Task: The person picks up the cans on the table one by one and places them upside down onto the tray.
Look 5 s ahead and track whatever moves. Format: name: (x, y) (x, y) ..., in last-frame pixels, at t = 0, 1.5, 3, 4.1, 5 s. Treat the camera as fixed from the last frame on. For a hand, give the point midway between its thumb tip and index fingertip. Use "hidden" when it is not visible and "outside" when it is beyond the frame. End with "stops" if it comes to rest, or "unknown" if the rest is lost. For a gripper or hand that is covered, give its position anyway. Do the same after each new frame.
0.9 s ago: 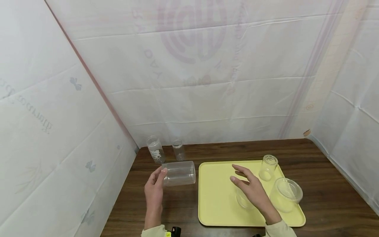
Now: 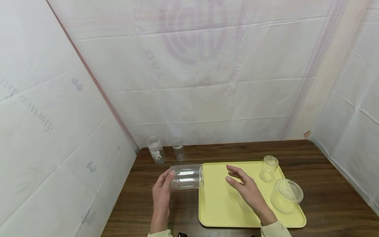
wide clear plastic jar: (187, 176) (199, 179) (205, 180) (206, 178) (213, 174)
left hand: (167, 171) (180, 172) (185, 173) (187, 172) (177, 167)
right hand: (222, 173) (212, 174) (213, 174) (214, 171) (220, 166)

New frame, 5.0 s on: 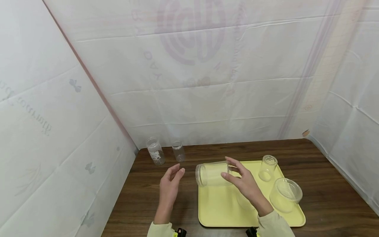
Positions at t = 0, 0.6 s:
wide clear plastic jar: (213, 174) (220, 172)

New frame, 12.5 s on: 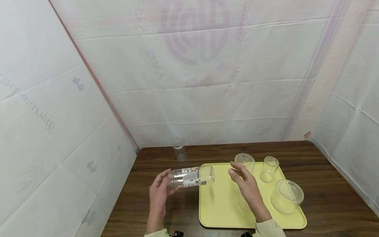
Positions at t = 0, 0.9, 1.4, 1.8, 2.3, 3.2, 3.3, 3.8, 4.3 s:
tall clear plastic can with white label: (191, 176) (197, 178) (198, 179) (199, 179) (200, 180) (201, 180) (202, 181) (202, 180) (206, 181)
left hand: (165, 173) (171, 174) (172, 174) (173, 174) (174, 175) (174, 174) (174, 174) (174, 173) (171, 172)
right hand: (225, 167) (218, 171) (215, 172) (215, 173) (215, 173) (216, 173) (216, 173) (217, 172) (219, 172)

